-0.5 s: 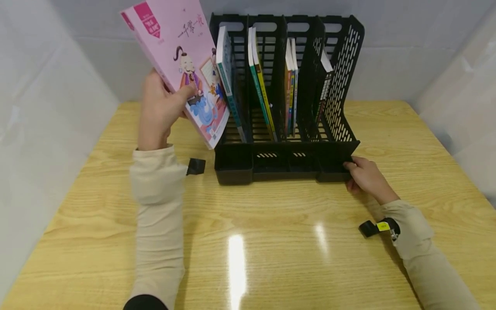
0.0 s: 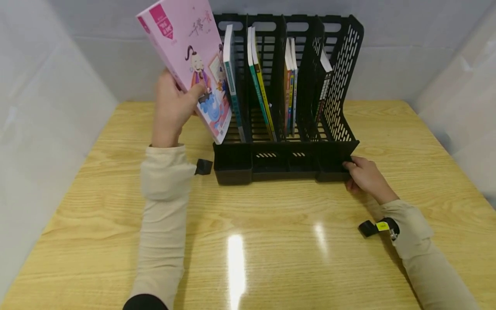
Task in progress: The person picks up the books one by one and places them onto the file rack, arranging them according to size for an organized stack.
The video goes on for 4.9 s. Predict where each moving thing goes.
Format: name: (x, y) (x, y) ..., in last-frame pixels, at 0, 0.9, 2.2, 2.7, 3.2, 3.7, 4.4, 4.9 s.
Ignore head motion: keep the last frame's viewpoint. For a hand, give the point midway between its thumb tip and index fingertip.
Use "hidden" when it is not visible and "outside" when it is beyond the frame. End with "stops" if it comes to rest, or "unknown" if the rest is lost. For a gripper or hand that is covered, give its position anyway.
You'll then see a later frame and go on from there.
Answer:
pink illustrated book: (195, 62) (207, 63) (213, 63) (221, 83) (220, 86) (220, 85) (219, 81) (221, 80)
teal-blue book: (233, 83) (244, 82) stops
left hand: (198, 76) (208, 75) (208, 76) (214, 88) (209, 95) (211, 96) (214, 90) (212, 89)

